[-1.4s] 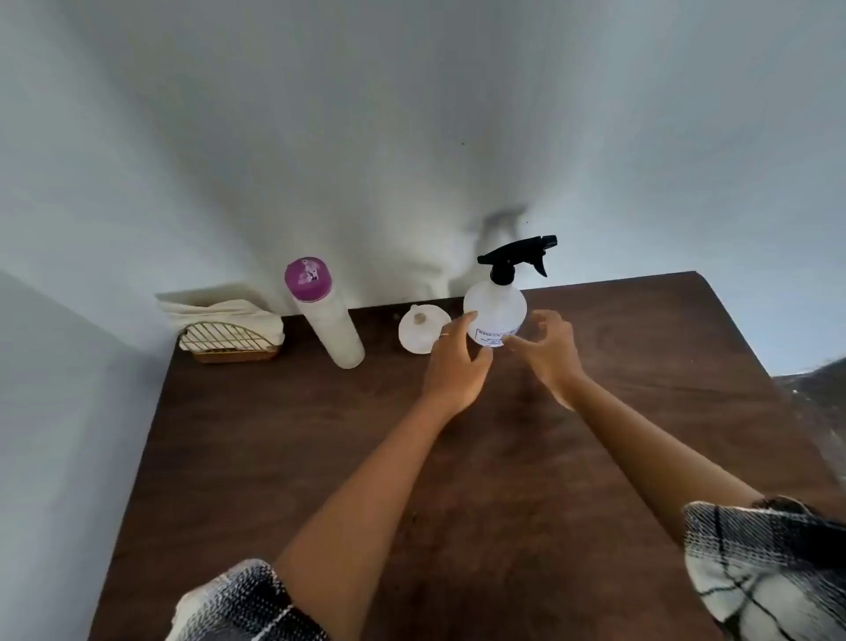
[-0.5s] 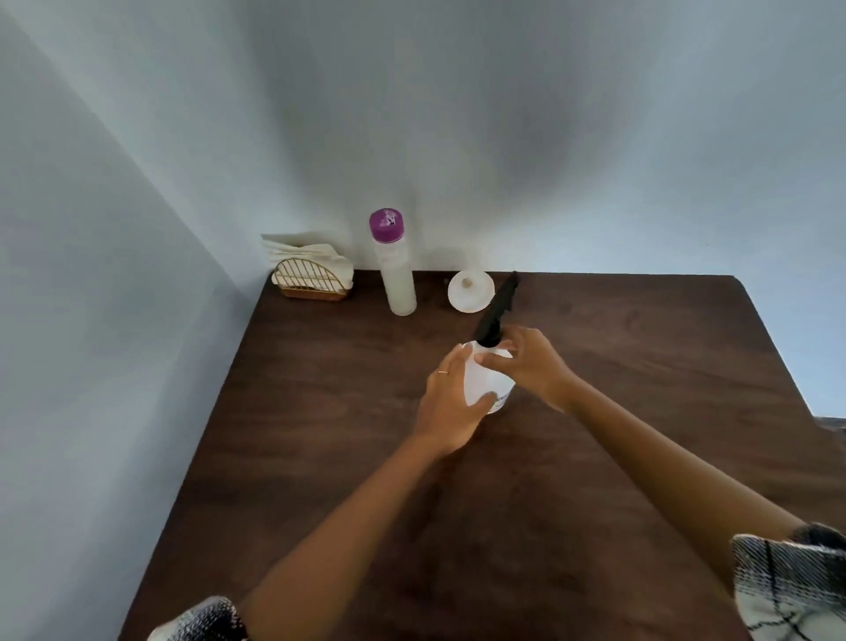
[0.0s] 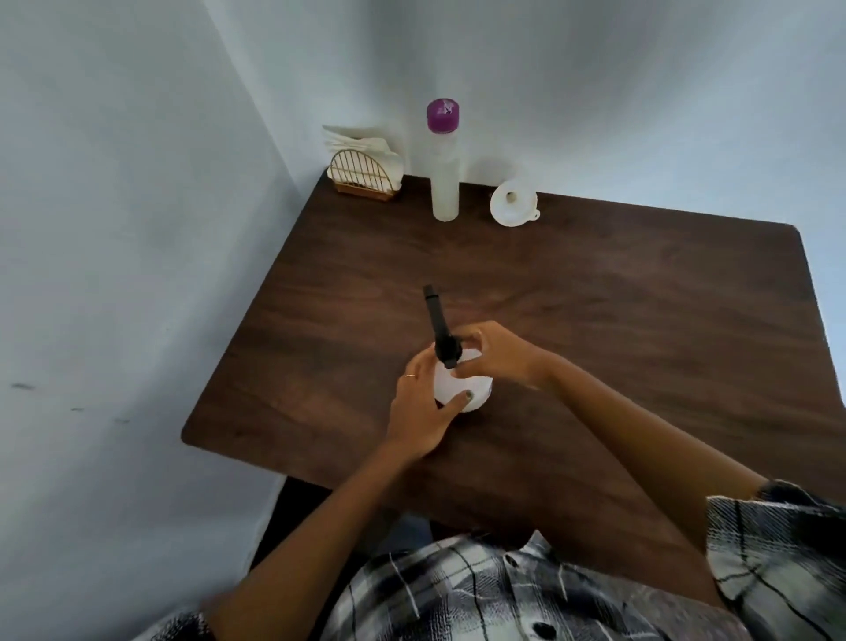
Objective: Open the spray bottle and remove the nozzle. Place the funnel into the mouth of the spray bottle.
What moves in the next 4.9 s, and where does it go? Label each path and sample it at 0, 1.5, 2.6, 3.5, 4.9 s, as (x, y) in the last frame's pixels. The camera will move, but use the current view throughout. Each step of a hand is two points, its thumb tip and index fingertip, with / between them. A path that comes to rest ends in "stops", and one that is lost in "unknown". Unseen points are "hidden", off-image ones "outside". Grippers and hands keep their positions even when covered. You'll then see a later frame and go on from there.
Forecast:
white spray bottle: (463, 381) (462, 381) (449, 375) (454, 366) (452, 368)
black spray nozzle with tube: (443, 333) (461, 337) (441, 335) (477, 174) (507, 337)
left hand: (471, 387)/(442, 346) (482, 389)/(443, 352) (466, 382)/(426, 349) (468, 382)/(428, 343) (461, 385)/(425, 340)
right hand: (455, 372)/(434, 351) (457, 365)/(461, 304) (437, 351)/(434, 299) (460, 202)/(497, 154) (495, 340)/(526, 339)

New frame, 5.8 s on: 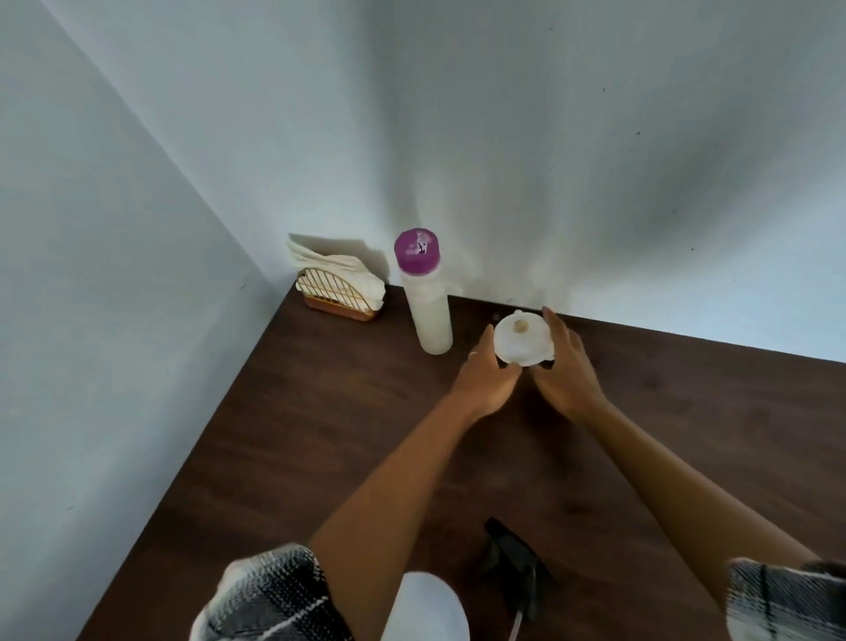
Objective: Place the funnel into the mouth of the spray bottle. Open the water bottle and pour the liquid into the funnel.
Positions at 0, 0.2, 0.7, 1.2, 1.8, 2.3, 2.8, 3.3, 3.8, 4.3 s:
white funnel: (524, 338) (521, 339) (478, 381) (403, 629) outside outside outside stops
tall translucent water bottle: (428, 307) (428, 307) (428, 307) (428, 307) (428, 307) (428, 307) (428, 307) (428, 307) (439, 317) (441, 366)
purple bottle cap: (416, 250) (416, 250) (416, 250) (416, 250) (416, 250) (416, 250) (416, 250) (416, 250) (426, 268) (422, 290)
left hand: (520, 364)/(489, 324) (517, 366)/(491, 326) (419, 395)/(435, 365) outside/(392, 602) outside/(383, 602) outside/(379, 589) (307, 616)/(315, 552) (412, 353)/(380, 302) (467, 314)/(434, 290) (477, 363)/(442, 329)
right hand: (526, 365)/(547, 309) (538, 363)/(540, 308) (501, 348)/(486, 320) (436, 548)/(403, 506) (403, 585)/(379, 550) (401, 595)/(387, 569) (469, 464)/(461, 440) (406, 308)/(420, 236) (394, 285)/(428, 239) (378, 324)/(423, 282)

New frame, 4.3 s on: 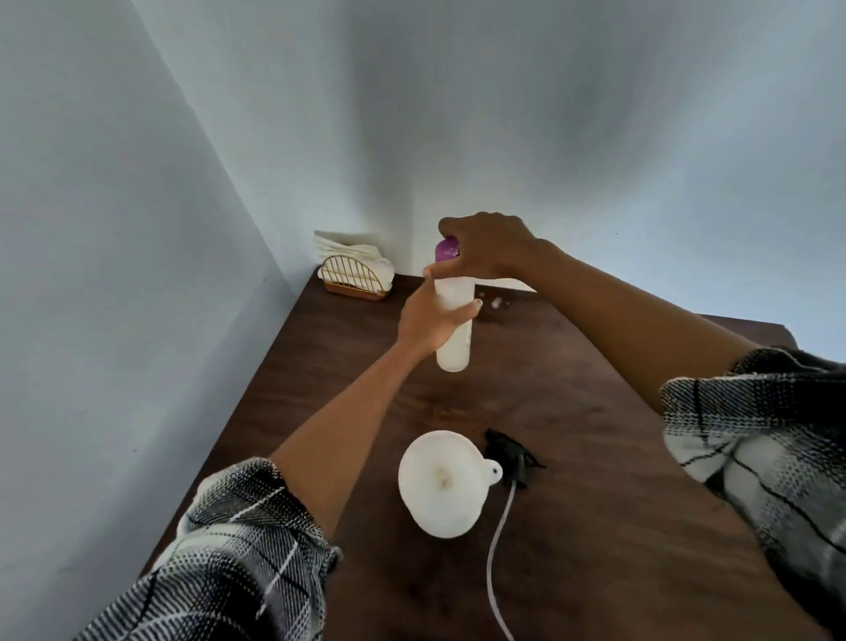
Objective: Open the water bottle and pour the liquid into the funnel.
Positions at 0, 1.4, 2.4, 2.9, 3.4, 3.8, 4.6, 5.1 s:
tall translucent water bottle: (453, 315) (435, 356) (428, 310) (435, 305) (422, 306) (422, 314) (454, 291) (506, 339)
purple bottle cap: (448, 250) (421, 320) (425, 274) (420, 172) (563, 451) (551, 533) (559, 538) (559, 538)
left hand: (483, 302)/(454, 286) (475, 368)/(430, 319) (474, 329)/(433, 277) (480, 326)/(450, 283) (468, 330)/(442, 297) (465, 340)/(437, 309) (515, 291)/(450, 256) (426, 404)/(432, 419)
right hand: (424, 267)/(449, 244) (371, 352)/(413, 280) (390, 310)/(370, 281) (411, 238)/(376, 185) (538, 447)/(571, 434) (541, 547)/(572, 543) (404, 282)/(435, 260) (483, 376)/(503, 329)

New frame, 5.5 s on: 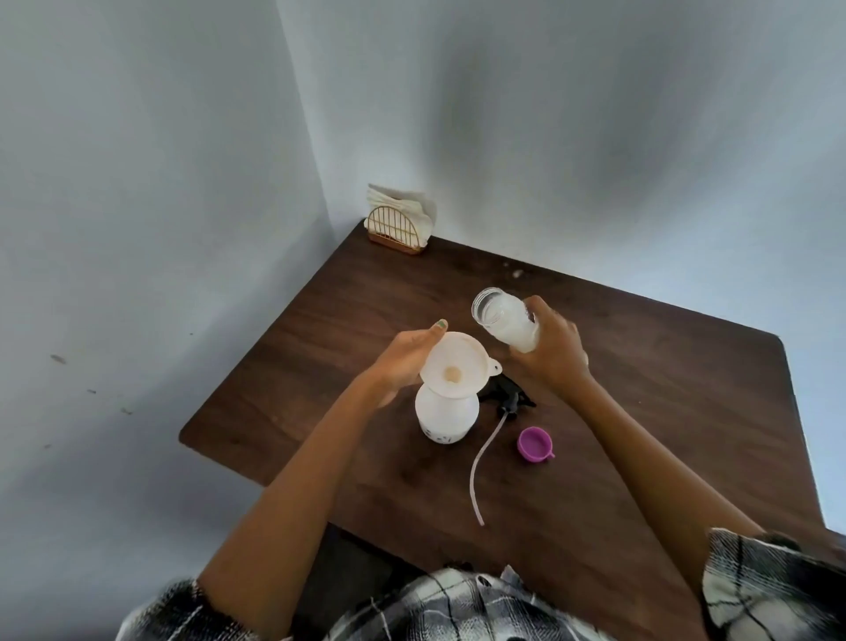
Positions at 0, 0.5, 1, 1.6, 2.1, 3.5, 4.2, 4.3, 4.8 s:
tall translucent water bottle: (525, 330) (536, 338) (537, 328) (539, 320) stops
right hand: (499, 347)/(518, 316) (505, 354)/(521, 322) (520, 340)/(518, 311) (528, 328)/(520, 303) stops

